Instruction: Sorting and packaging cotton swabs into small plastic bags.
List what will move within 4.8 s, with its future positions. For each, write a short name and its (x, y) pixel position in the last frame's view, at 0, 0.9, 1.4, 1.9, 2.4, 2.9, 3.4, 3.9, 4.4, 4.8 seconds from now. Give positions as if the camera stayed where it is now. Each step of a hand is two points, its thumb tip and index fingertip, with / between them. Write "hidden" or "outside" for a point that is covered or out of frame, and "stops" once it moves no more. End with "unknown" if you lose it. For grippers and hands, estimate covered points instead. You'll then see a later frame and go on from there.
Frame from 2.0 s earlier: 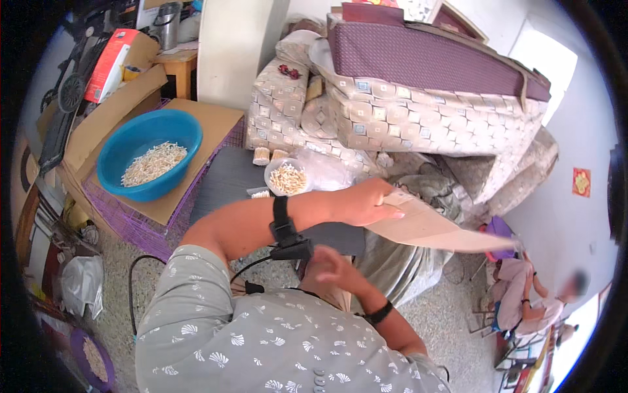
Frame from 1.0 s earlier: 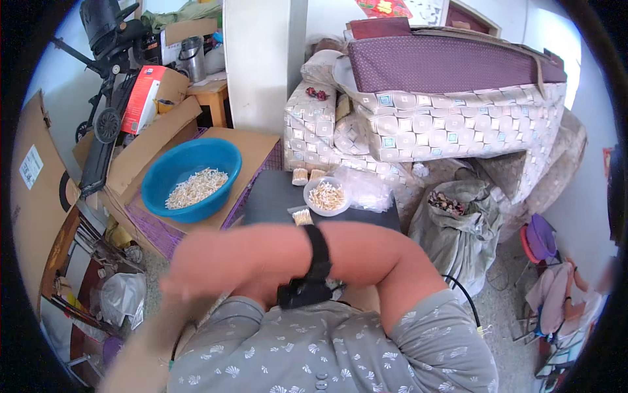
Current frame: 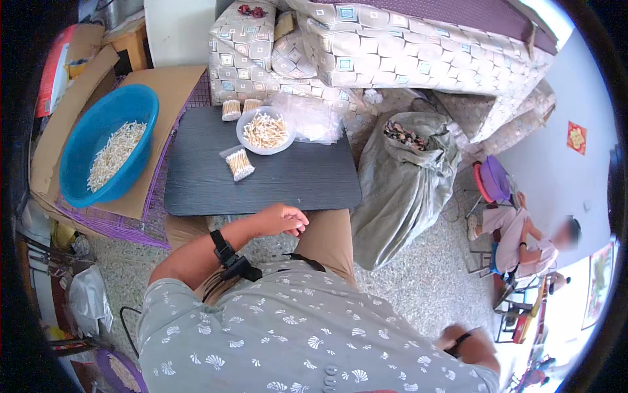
flat brown cardboard sheet: hidden hidden (455, 270) (446, 156) (430, 132) stops
small bag filled with cotton swabs: (238, 163) (238, 163) (238, 163) (238, 163) (238, 163) (238, 163) (244, 166) (268, 174) stops
left hand: (301, 225)/(306, 226) (284, 214)/(288, 215) (283, 210)/(287, 213) (276, 203)/(280, 205) (223, 176)/(223, 168) (229, 154)/(225, 155) (233, 161)/(233, 161) (256, 171)/(256, 168) (258, 177)/(258, 174) (258, 175)/(258, 174)
right hand: (467, 320)/(469, 319) (401, 347)/(404, 344) (477, 293)/(478, 291) (464, 180)/(460, 177) (443, 151)/(447, 146) (341, 167)/(336, 162) (274, 179)/(271, 171) (277, 169)/(275, 164) (283, 173)/(283, 168) (282, 175)/(282, 169)

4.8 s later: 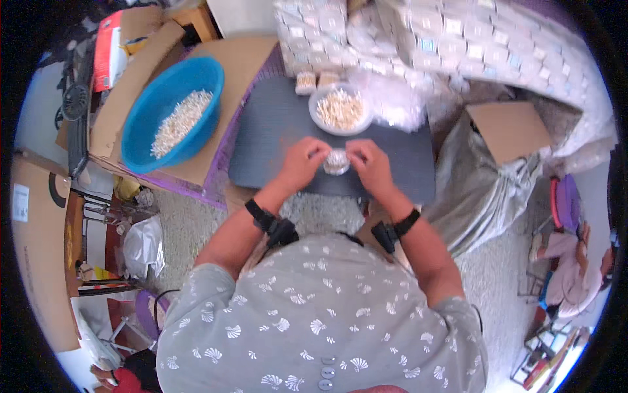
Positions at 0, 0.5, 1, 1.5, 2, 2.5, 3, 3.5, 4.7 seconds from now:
left hand: (325, 155)/(325, 153) (330, 156)/(329, 153) (330, 156)/(329, 156) (329, 160)/(328, 158) (321, 153)/(321, 146) (327, 166)/(328, 150) (333, 170)/(334, 149) (332, 171)/(332, 159) (331, 163)/(333, 152)
right hand: (350, 157)/(352, 151) (349, 155)/(350, 150) (348, 158)/(350, 155) (347, 161)/(349, 156) (350, 154)/(352, 145) (343, 168)/(345, 152) (340, 169)/(346, 139) (334, 180)/(327, 150) (351, 153)/(349, 148)

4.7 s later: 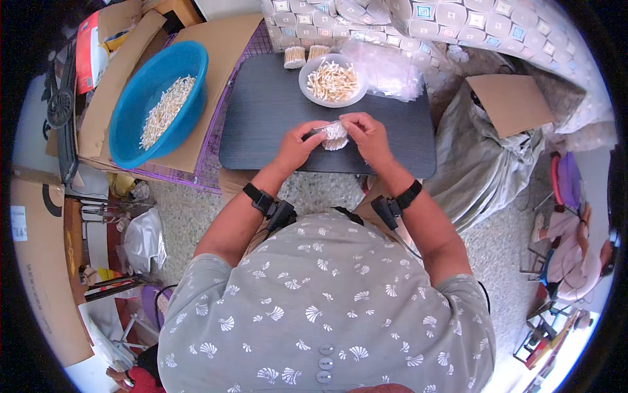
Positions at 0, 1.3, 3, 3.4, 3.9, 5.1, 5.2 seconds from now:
small bag filled with cotton swabs: (335, 136) (330, 136) (325, 138) (321, 139) (329, 134) stops
left hand: (325, 137)/(327, 126) (331, 151)/(326, 134) (327, 145)/(327, 131) (329, 148)/(330, 134) (330, 147)/(333, 127) (318, 121)/(338, 130) (325, 131)/(336, 132)
right hand: (345, 126)/(343, 121) (337, 149)/(342, 134) (332, 153)/(330, 121) (330, 158)/(323, 130) (340, 122)/(340, 121) (353, 109)/(351, 112) (347, 111)/(344, 115)

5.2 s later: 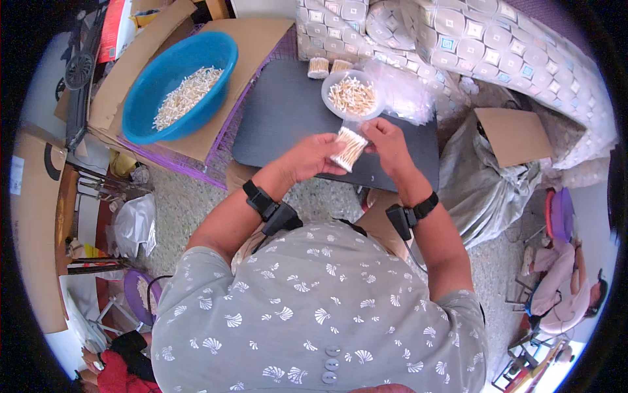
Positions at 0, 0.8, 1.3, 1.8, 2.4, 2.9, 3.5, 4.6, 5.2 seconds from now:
small bag filled with cotton swabs: (348, 147) (291, 71) (297, 71) (297, 72) (297, 67) stops
left hand: (342, 141)/(351, 144) (288, 72)/(291, 72) (293, 67)/(292, 70) (292, 68)/(290, 71) (299, 109)/(299, 105) (318, 138)/(319, 129) stops
right hand: (365, 126)/(361, 130) (391, 144)/(391, 126) (392, 146)/(391, 127) unknown

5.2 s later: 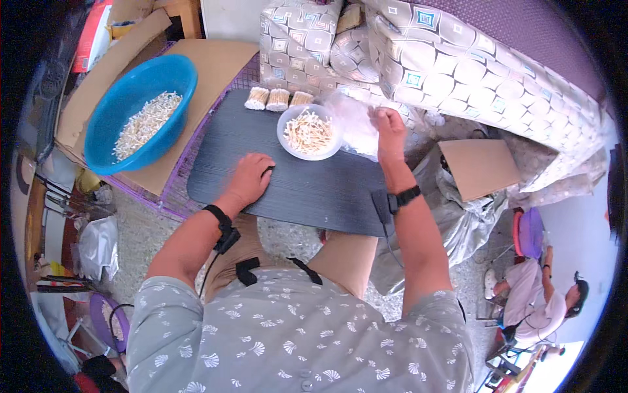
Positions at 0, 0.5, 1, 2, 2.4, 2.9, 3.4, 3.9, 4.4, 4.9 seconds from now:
empty clear zip bag: (374, 118) (333, 184) (321, 231) (289, 194) (263, 143) (255, 139) stops
left hand: (268, 173)/(271, 165) (283, 144)/(304, 149) (306, 182)/(304, 183) (285, 177)/(284, 181) (252, 133)/(255, 134) (245, 132)/(244, 127) (245, 136)/(237, 123) (165, 123)/(164, 114) (150, 145)/(150, 136) (150, 151)/(153, 144)
right hand: (381, 112)/(376, 111) (362, 167)/(353, 159) (332, 206)/(323, 206) (318, 179)/(313, 183) (336, 178)/(336, 176) (327, 152)/(328, 152) (329, 159)/(329, 159) (337, 156)/(335, 157) (340, 154)/(341, 152) (341, 149)/(338, 140)

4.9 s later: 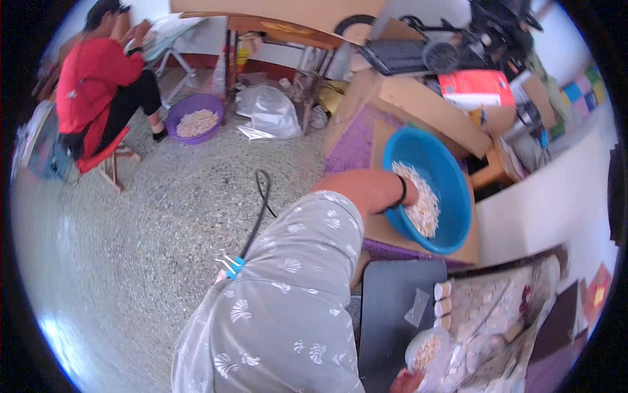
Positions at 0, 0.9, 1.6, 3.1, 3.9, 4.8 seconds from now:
small translucent bowl of swabs: (428, 354) (435, 206) (438, 198) (438, 199) (453, 249) (413, 357)
handful of cotton swabs: (416, 196) (447, 152) (455, 187) hidden hidden hidden
left hand: (397, 203)/(401, 202) (445, 167)/(441, 166) (447, 185)/(455, 180) (474, 178)/(472, 186) (473, 186)/(476, 189) (388, 325)/(388, 324)
right hand: (414, 366)/(420, 360) (453, 230)/(456, 225) (443, 216)/(447, 210) (445, 218)/(447, 211) (450, 273)/(455, 262) (404, 371)/(406, 365)

